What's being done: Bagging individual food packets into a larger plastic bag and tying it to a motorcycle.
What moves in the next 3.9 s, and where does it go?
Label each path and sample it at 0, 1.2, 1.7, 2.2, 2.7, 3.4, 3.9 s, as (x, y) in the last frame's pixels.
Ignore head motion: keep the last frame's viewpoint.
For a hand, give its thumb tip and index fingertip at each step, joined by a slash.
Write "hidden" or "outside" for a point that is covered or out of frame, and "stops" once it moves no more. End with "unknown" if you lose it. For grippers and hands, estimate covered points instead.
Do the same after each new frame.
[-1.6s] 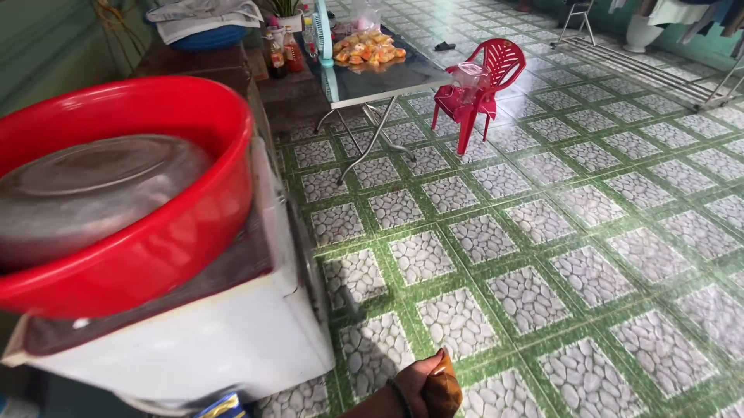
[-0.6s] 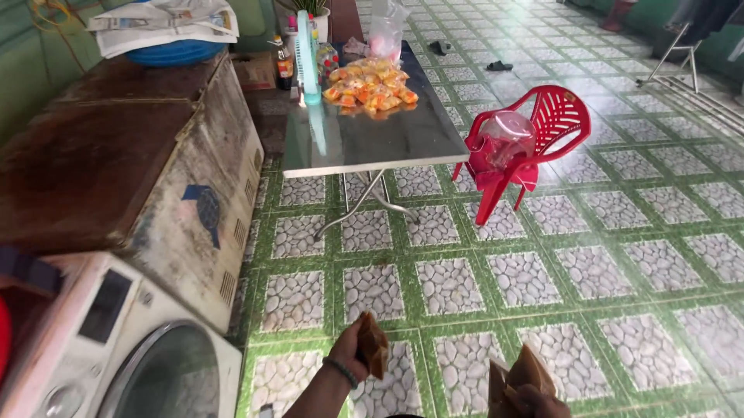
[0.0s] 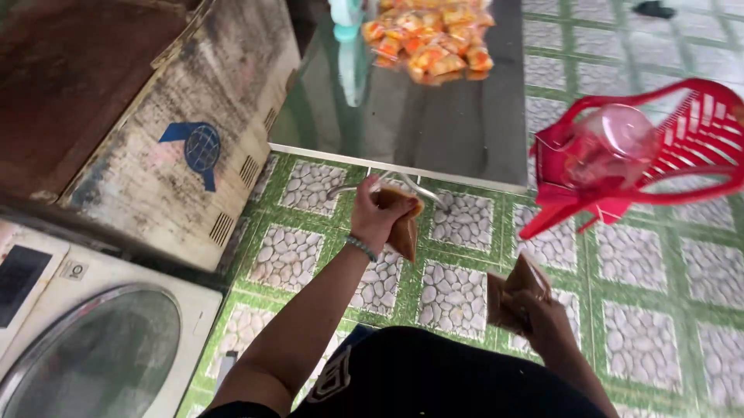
single brown sauce packet: (401, 224) (415, 78) (444, 91) (440, 95) (439, 102) (431, 80) (446, 71)
bunch of brown sauce packets: (515, 296) (464, 101) (467, 93) stops
left hand: (408, 203)/(378, 179) (417, 99)/(393, 65) (433, 99)/(434, 100) (427, 101)/(427, 100) (420, 102)/(418, 106) (427, 91)/(404, 79) (504, 74)/(485, 62)
right hand: (516, 299)/(511, 299) (461, 101)/(473, 91) (445, 93)/(441, 83) (443, 109)/(442, 103) (452, 112)/(451, 100) (487, 100)/(493, 88) (559, 104)/(559, 99)

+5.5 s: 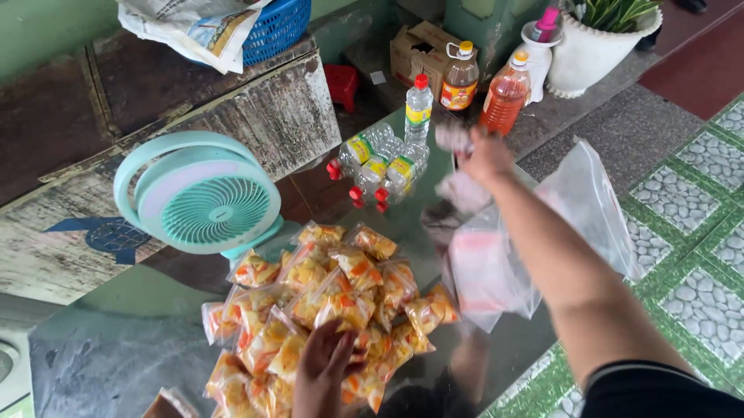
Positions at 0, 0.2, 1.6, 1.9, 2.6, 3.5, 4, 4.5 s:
grey-pink cleaning rag: (460, 168) (442, 181) hidden (469, 316) (518, 257) (503, 184) hidden hidden
clear plastic bag of zip bags: (529, 250) (529, 250) (520, 205) (498, 244) (637, 127) (619, 18) (462, 1) (448, 21)
left hand: (342, 339)/(338, 321) (355, 301)/(346, 276) unknown
right hand: (462, 156)/(473, 139) (442, 193)/(452, 162) (522, 261)/(505, 230) (497, 279)/(479, 271) (700, 96)/(687, 100) outside outside (464, 11)/outside

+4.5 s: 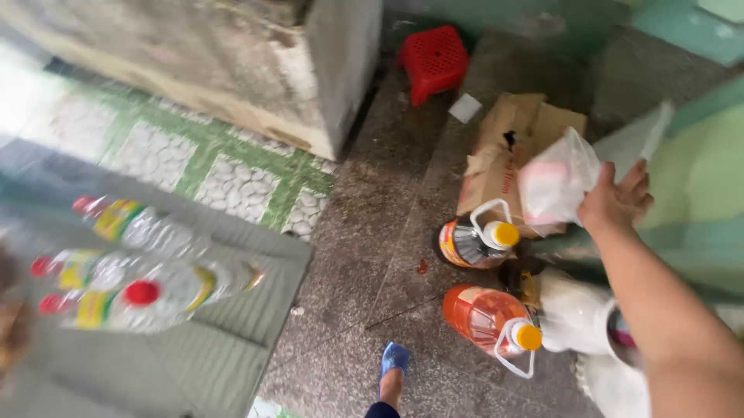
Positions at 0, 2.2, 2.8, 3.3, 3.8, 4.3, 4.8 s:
grey-pink cleaning rag: hidden hidden (169, 399) (173, 396) outside outside (539, 348)
single red-capped bottle with yellow label: (186, 288) (519, 142) hidden hidden (525, 141) stops
bunch of empty red-capped bottles: (122, 267) (122, 267) (122, 267) (116, 280) (191, 326) (475, 327) (588, 286)
right hand: (588, 197)/(612, 166) (529, 148)/(561, 123) (103, 264)/(83, 190) (135, 301)/(141, 247) (232, 380)/(227, 326) (477, 396)/(480, 340) (584, 318)/(581, 296)

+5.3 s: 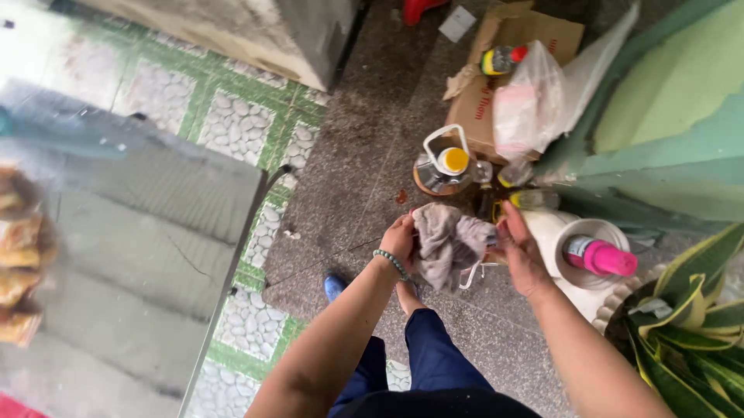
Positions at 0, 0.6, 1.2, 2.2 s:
grey-pink cleaning rag: (448, 242) (263, 256) (87, 257) hidden
left hand: (410, 211)/(424, 215) (239, 291)/(254, 308) (201, 416)/outside outside
right hand: (493, 230)/(502, 205) (256, 243)/(265, 222) (134, 295)/(104, 252) outside

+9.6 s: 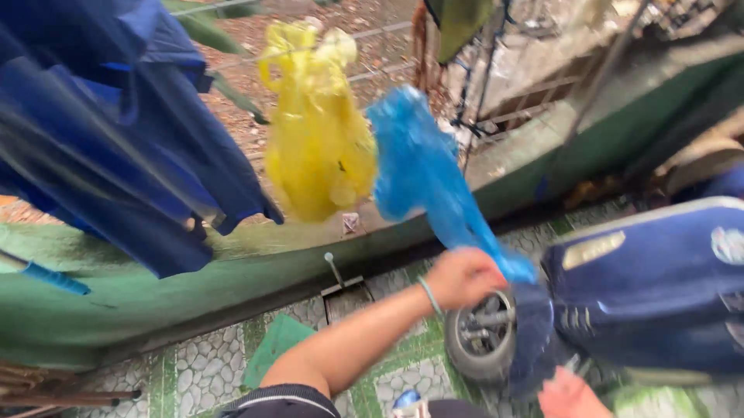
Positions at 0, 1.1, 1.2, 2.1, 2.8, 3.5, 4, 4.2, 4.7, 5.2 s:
left hand: (497, 282)/(495, 282) outside outside unknown

